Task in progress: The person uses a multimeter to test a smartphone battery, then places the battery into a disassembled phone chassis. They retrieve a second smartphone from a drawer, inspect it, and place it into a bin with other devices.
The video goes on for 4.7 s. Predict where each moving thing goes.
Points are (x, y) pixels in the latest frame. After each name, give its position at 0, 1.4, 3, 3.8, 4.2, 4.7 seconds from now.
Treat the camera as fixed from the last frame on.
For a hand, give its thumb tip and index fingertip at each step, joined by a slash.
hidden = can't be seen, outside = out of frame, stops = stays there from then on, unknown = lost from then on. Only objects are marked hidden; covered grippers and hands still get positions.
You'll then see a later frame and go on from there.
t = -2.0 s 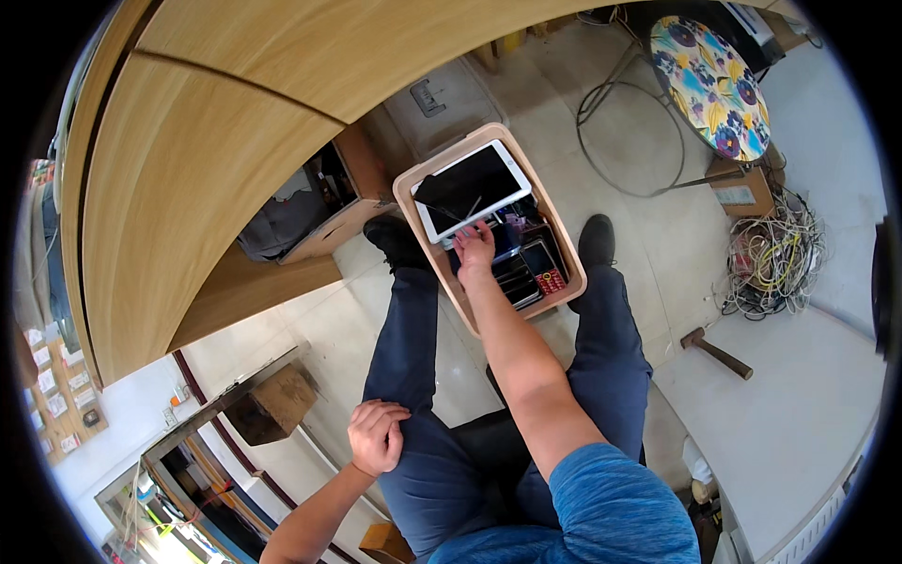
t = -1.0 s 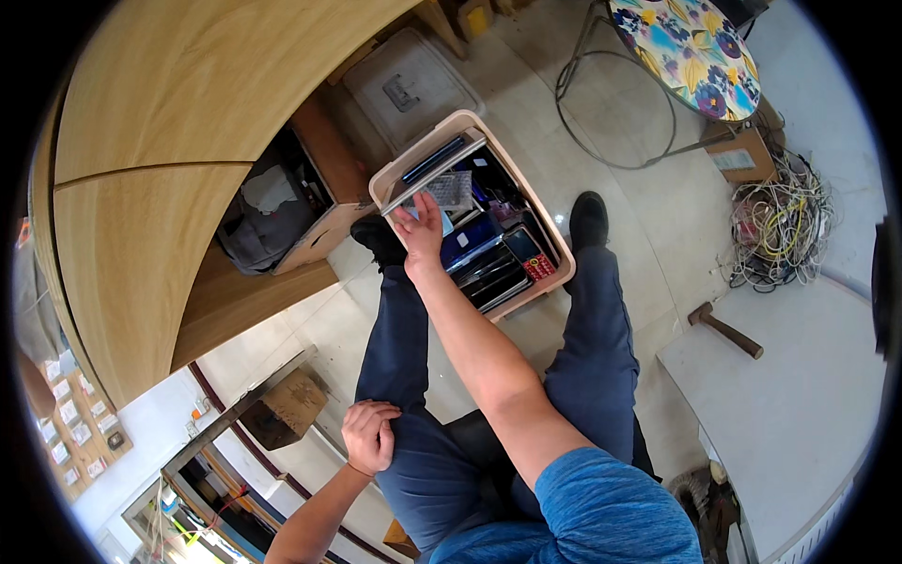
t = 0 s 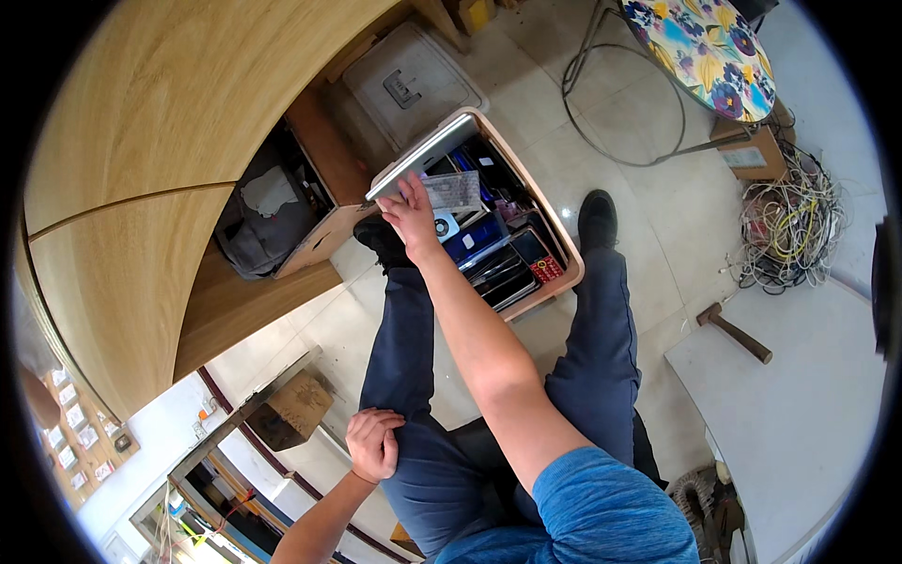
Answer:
left hand: (391, 430)/(400, 425) (394, 431)/(401, 425) (395, 430)/(401, 425) (419, 314)/(422, 288) (407, 214)/(413, 189) (395, 220)/(402, 189)
right hand: (386, 203)/(410, 173) (375, 207)/(390, 171) (375, 212)/(396, 171) (433, 189)/(428, 151) (506, 251)/(489, 221) (487, 219)/(489, 211)

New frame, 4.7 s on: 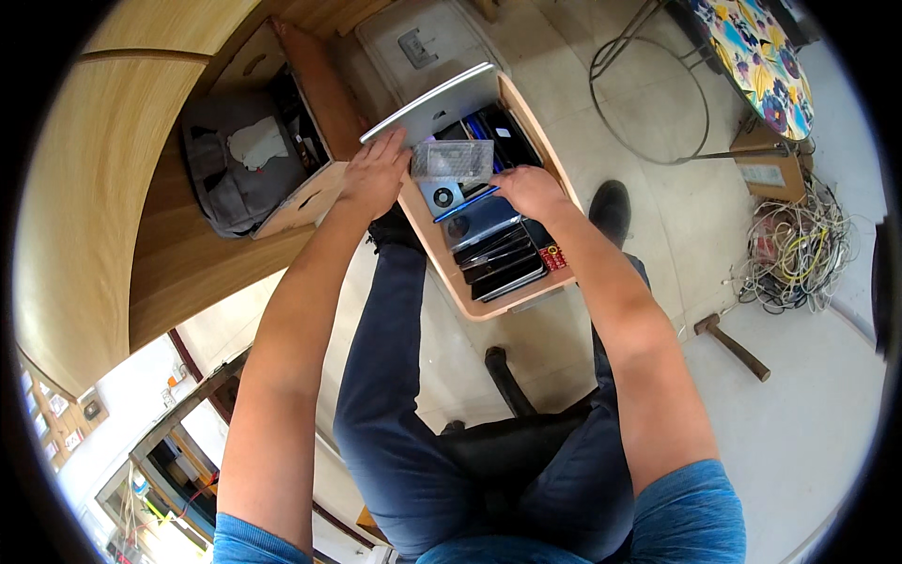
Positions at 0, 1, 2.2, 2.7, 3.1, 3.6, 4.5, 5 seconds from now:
white tablet stack: (431, 106) (430, 108) (465, 162) stops
dark blue phone with white sticker: (467, 203) (464, 172) hidden hidden hidden hidden hidden hidden
light blue smartphone: hidden hidden (372, 438) (438, 428) (622, 389) (484, 389) (321, 405) (323, 395)
clear plastic bag: hidden hidden (367, 382) (258, 451) (396, 276) (455, 200) stops
left hand: (394, 184)/(406, 150) (384, 166)/(389, 140) (354, 472)/(348, 442) (257, 487)/(236, 462) (370, 323)/(358, 299) (422, 393)/(449, 359) (317, 413)/(323, 406) (318, 409)/(324, 398)
right hand: (496, 194)/(498, 186) (490, 223)/(487, 216) (447, 420)/(417, 401) (484, 447)/(464, 422) (620, 409)/(579, 407) (497, 413)/(470, 424) (480, 245)/(483, 231) (464, 256)/(464, 252)

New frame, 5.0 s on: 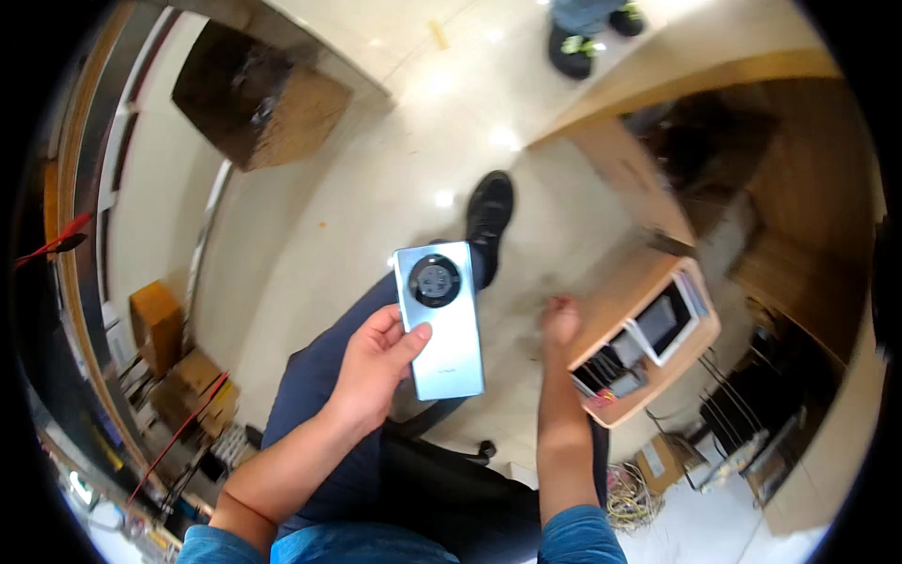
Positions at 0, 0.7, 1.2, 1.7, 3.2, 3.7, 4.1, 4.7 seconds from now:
light blue smartphone: (440, 321) (529, 427) outside (317, 553) (257, 537) (227, 508) (209, 500) (212, 512)
left hand: (417, 330)/(418, 313) (513, 444)/(531, 395) (389, 563)/outside (286, 553)/(264, 535) (240, 540)/(209, 521) (204, 504)/(170, 476) (190, 510)/(172, 479) (193, 519)/(167, 487)

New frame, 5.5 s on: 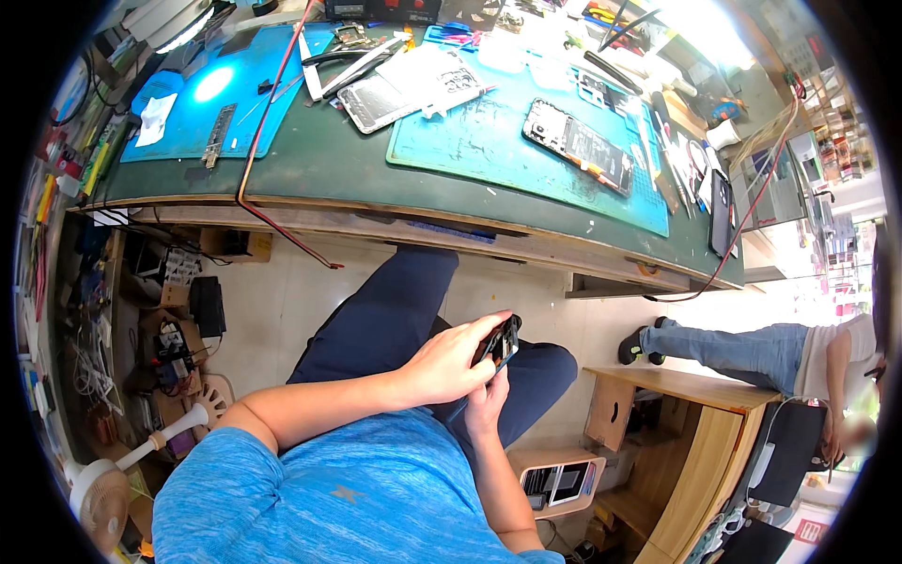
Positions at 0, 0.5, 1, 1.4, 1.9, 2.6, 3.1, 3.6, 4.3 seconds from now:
light blue smartphone: (490, 358) (495, 357) (505, 357) (504, 357) (500, 356) (492, 352) (492, 345) (517, 354) (493, 356)
light blue phone back cover: hidden hidden (491, 354) (489, 351) (487, 355) (474, 348) (464, 338) (483, 351) (481, 308)
left hand: (483, 357)/(504, 313) (488, 352)/(512, 320) (494, 360)/(514, 332) (489, 371)/(509, 318) (486, 370)/(503, 327) (472, 355)/(491, 322) (466, 346)/(485, 301) (462, 384)/(485, 324) (462, 368)/(469, 291)
right hand: (467, 370)/(487, 338) (472, 363)/(481, 339) (458, 371)/(472, 340) (495, 376)/(494, 340) (487, 364)/(493, 342) (486, 354)/(497, 335) (496, 344)/(492, 338) (512, 348)/(515, 340) (531, 349)/(523, 339)

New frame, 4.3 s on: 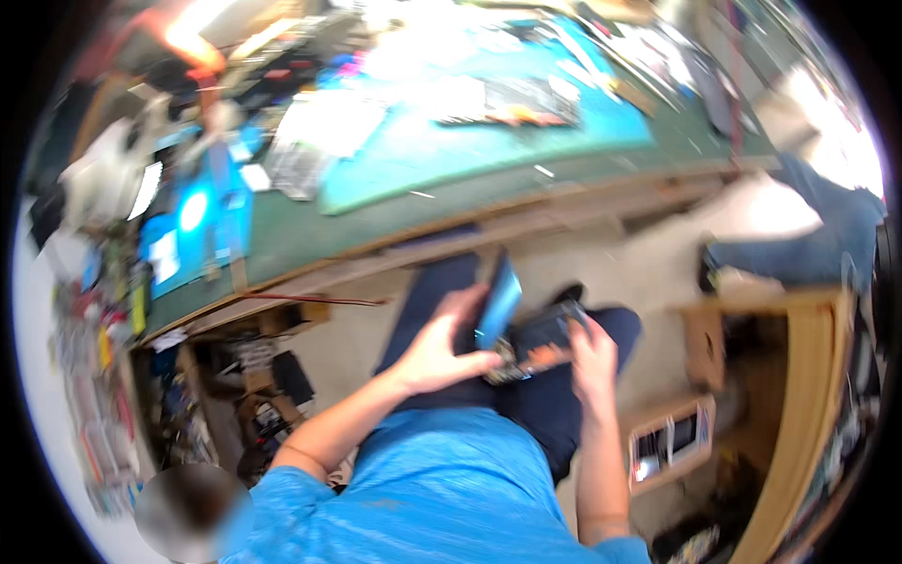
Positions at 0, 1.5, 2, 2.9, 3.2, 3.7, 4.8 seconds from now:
light blue smartphone: (536, 343) (419, 180) (408, 183) stops
light blue phone back cover: (498, 302) (174, 243) (174, 243) (174, 243) (174, 243) (174, 243) (171, 253)
left hand: (495, 367)/(482, 289) (408, 237)/(367, 136) (398, 230)/(350, 129) (322, 183)/(316, 158) (323, 183)/(317, 158) (323, 185)/(316, 160) (197, 266)/(166, 258)
right hand: (574, 322)/(566, 314) (511, 182)/(523, 169) (548, 172)/(547, 166) unknown

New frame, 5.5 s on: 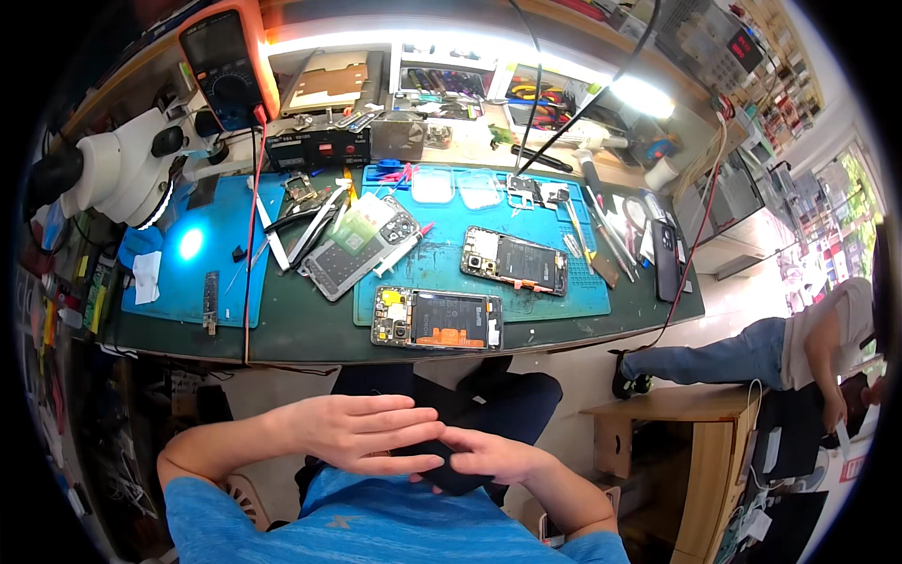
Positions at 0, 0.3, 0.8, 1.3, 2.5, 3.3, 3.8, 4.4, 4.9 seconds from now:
light blue smartphone: (437, 319) (437, 319) (431, 322) (442, 323) (463, 522) (519, 560) (558, 544) (567, 546) (567, 555)
light blue phone back cover: (445, 467) (490, 316) (431, 320) (443, 321) hidden hidden hidden hidden hidden
left hand: (406, 455)/(439, 454) (376, 362)/(344, 287) (395, 365)/(378, 283) (401, 360)/(412, 292) (442, 519)/(463, 510) (500, 544)/(515, 549) (538, 544)/(551, 551) (560, 502)/(570, 492) (580, 503)/(579, 503)
right hand: (450, 457)/(411, 438) (488, 390)/(494, 320) (461, 370)/(440, 316) (460, 364)/(446, 316) (465, 530)/(471, 518) outside/(526, 560) (545, 563)/(543, 554) (563, 551)/(557, 546) (561, 558)/(559, 553)

